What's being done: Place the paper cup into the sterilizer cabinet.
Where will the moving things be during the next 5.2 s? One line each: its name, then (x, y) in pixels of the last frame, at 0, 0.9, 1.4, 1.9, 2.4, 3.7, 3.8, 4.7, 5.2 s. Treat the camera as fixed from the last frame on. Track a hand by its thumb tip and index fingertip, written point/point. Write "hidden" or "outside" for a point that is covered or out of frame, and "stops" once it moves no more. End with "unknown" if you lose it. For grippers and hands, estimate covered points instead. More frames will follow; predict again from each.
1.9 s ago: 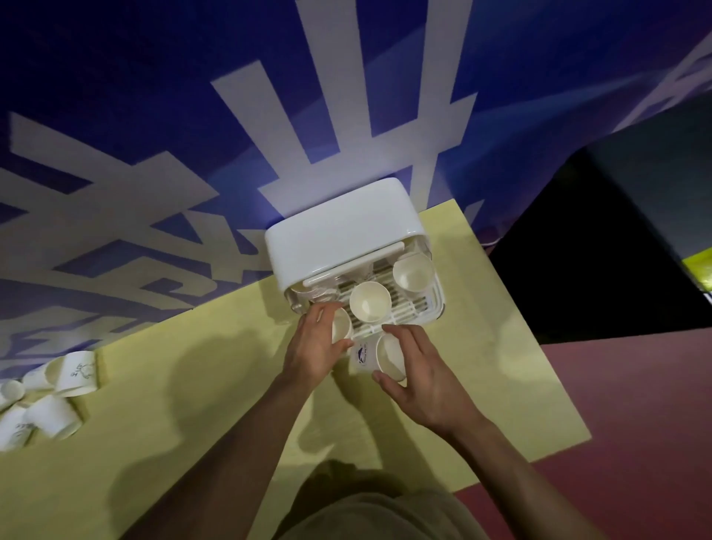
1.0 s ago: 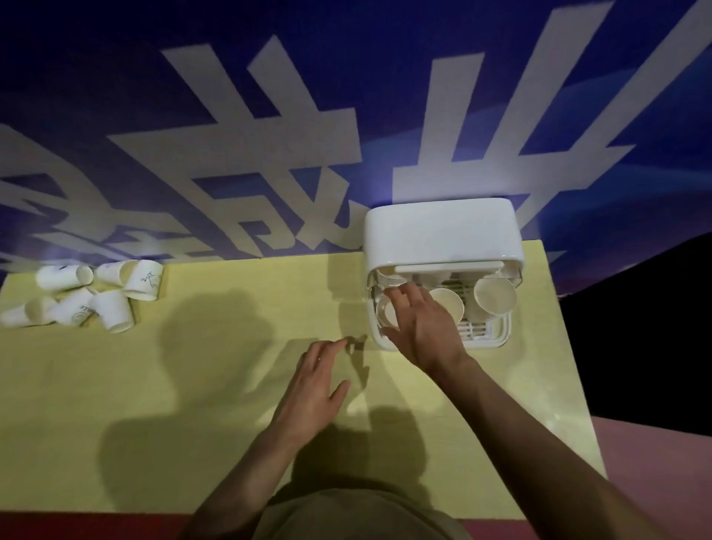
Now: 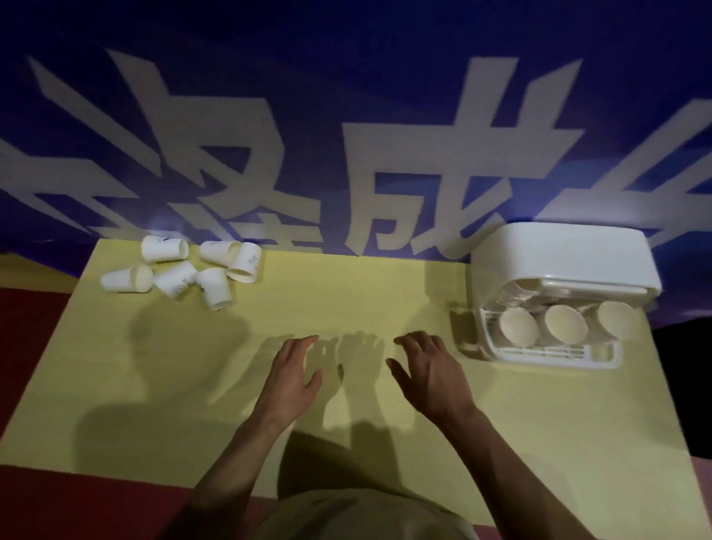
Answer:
white paper cup with small drawing: (176, 278) (181, 275) (183, 312) (236, 348) (391, 356) (525, 326) (525, 325) hidden hidden
white paper cup with percent sign: (215, 287) (215, 287) (224, 306) (299, 348) (437, 385) (576, 356) (579, 347) (517, 322) (522, 326)
left hand: (319, 372)/(316, 339) (182, 299)/(172, 267) (187, 326)/(174, 307) (239, 359)/(229, 325) (392, 373)/(388, 327) (523, 348)/(528, 305) (516, 350)/(529, 306) (449, 364)/(443, 323) (323, 360)/(324, 328)
right hand: (390, 363)/(399, 344) (213, 294)/(216, 261) (211, 313)/(222, 297) (282, 365)/(292, 323) (437, 400)/(442, 359) (577, 361)/(587, 331) (576, 351)/(589, 322) (503, 349)/(521, 310) (414, 370)/(414, 353)

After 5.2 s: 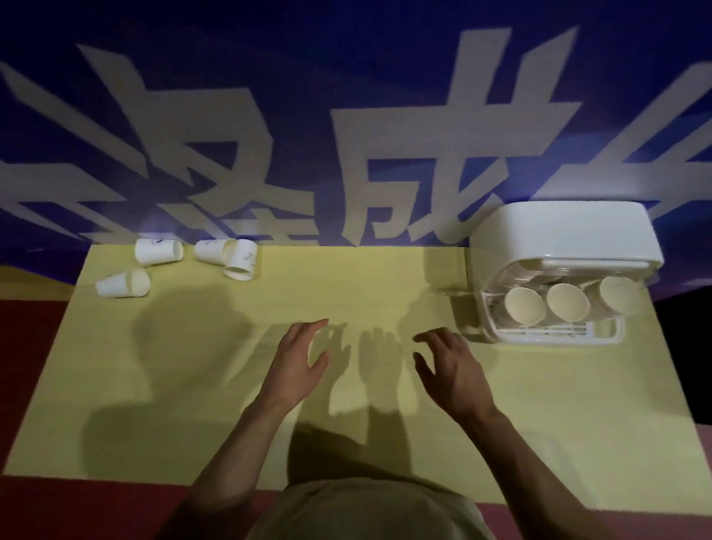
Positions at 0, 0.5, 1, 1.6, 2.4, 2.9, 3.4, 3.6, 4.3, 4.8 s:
white paper cup with small print: (122, 284) (122, 284) (137, 284) (144, 299) (227, 316) (432, 330) (584, 326) (577, 321) (541, 314) (554, 300)
white paper cup with green drawing: (240, 259) (240, 259) (240, 259) (241, 256) (310, 315) (494, 358) (601, 379) (608, 379) (606, 344) (575, 314)
left hand: (327, 354)/(326, 322) (142, 310)/(126, 276) (121, 296)/(122, 261) (144, 312)/(129, 291) (233, 333)/(226, 296) (438, 342)/(441, 305) (588, 339)/(572, 290) (565, 340)/(570, 292) (534, 330)/(535, 290) (524, 339)/(508, 295)
right hand: (418, 359)/(418, 342) (256, 335)/(259, 318) (230, 299)/(230, 284) (237, 295)/(238, 269) (283, 326)/(304, 289) (487, 379)/(491, 339) (594, 389)/(614, 357) (603, 389)/(624, 356) (604, 360)/(627, 324) (569, 328)/(595, 293)

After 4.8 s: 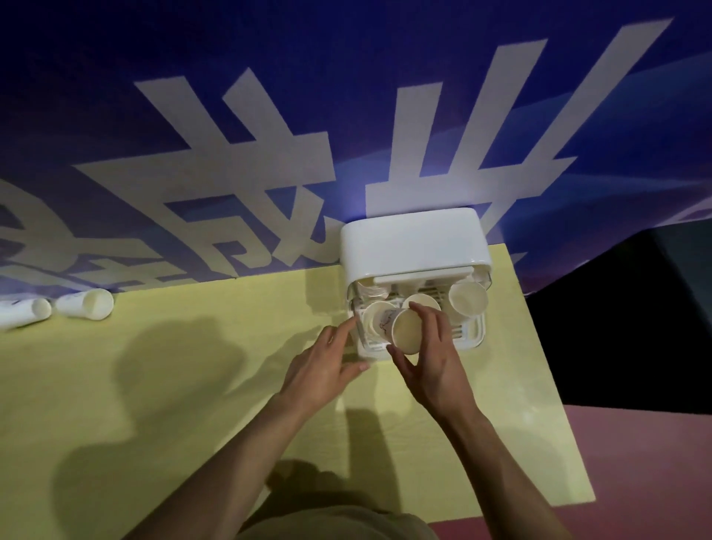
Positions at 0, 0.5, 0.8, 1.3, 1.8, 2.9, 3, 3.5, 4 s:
white paper cup with green drawing: (403, 328) (382, 323) stops
white paper cup with blue logo: (23, 312) (23, 312) (23, 312) (23, 312) (23, 312) (36, 350) (53, 346) (205, 347) (368, 337)
white paper cup with blue print: (85, 304) (85, 304) (85, 304) (85, 304) (85, 304) (87, 340) (97, 344) (275, 374) (427, 365)
left hand: (365, 359)/(351, 315) (320, 396)/(320, 366) (274, 400)/(274, 371) (83, 391)/(70, 358) outside (32, 372)/(15, 344) (48, 362)/(41, 332) (205, 358)/(194, 308) (375, 357)/(373, 313)
right hand: (393, 345)/(414, 306) (370, 353)/(381, 311) (359, 363)/(378, 324) (168, 389)/(174, 350) (71, 336)/(81, 297) (66, 353)/(92, 321) (76, 356)/(103, 324) (269, 388)/(282, 346) (426, 378)/(436, 336)

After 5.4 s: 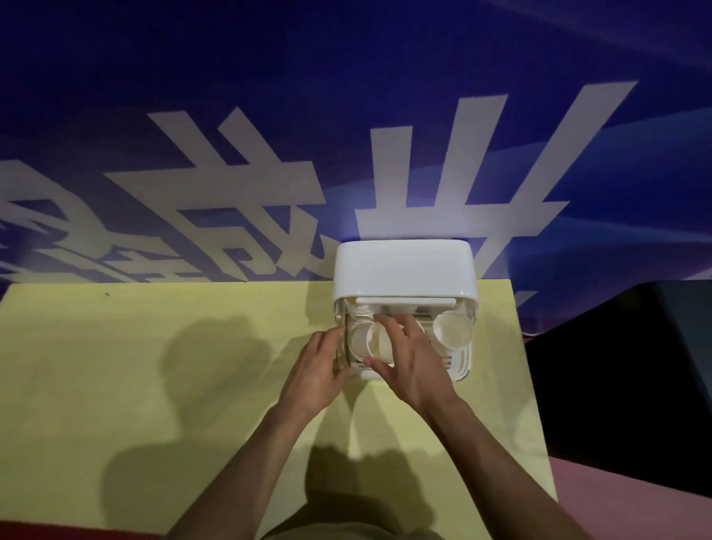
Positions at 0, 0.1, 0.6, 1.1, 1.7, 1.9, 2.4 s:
white paper cup with blue print: (380, 342) (373, 340) (363, 341) (362, 348) stops
clear sterilizer lid with white handle: (406, 302) (406, 302) (406, 302) (396, 298) (397, 318) (399, 334) (398, 359)
left hand: (353, 369)/(344, 328) (346, 373)/(338, 337) (337, 367)/(334, 331) (354, 351)/(350, 297) (352, 364)/(351, 315) (352, 381)/(352, 331) (355, 397)/(355, 347)
right hand: (365, 358)/(378, 318) (360, 358)/(372, 317) (352, 360)/(368, 321) (427, 335)/(435, 295) (428, 368)/(432, 326) (427, 385)/(432, 342) (429, 400)/(430, 367)

